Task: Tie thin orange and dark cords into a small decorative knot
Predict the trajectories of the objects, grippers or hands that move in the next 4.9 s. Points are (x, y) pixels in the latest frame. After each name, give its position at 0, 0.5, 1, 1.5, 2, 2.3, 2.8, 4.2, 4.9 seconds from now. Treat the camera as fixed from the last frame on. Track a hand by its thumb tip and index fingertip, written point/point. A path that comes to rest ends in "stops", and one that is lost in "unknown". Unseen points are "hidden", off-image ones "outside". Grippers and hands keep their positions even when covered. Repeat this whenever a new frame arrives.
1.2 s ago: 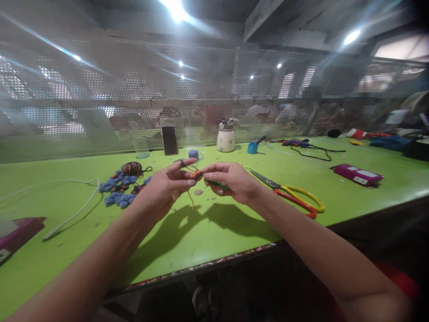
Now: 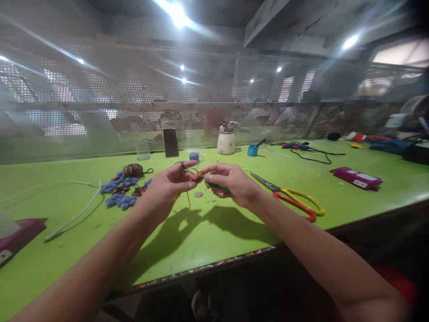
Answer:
green-handled crochet hook: (219, 187) (218, 187) (216, 190) (209, 176) (214, 174) (214, 174) (217, 173) (211, 180) (214, 186)
left hand: (201, 185)/(198, 164) (201, 178)/(198, 162) (203, 184)/(204, 165) (198, 177)/(194, 156) (196, 178)/(194, 157) (196, 179)/(194, 159) (189, 175)/(188, 161) (199, 186)/(186, 147) (202, 182)/(187, 146)
right hand: (204, 178)/(201, 175) (204, 182)/(199, 175) (200, 185)/(198, 176) (206, 180)/(201, 162) (210, 180)/(205, 169) (212, 179)/(206, 172) (212, 178)/(205, 172) (207, 185)/(202, 179) (203, 177)/(201, 171)

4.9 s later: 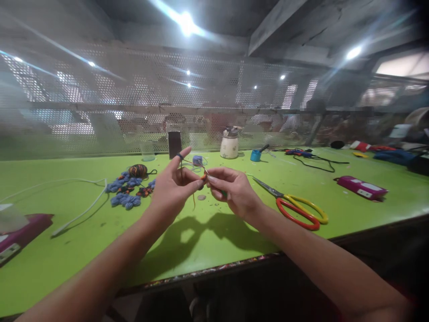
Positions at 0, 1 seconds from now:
green-handled crochet hook: (219, 190) (222, 179)
right hand: (208, 180)/(206, 173) (217, 183)/(211, 180)

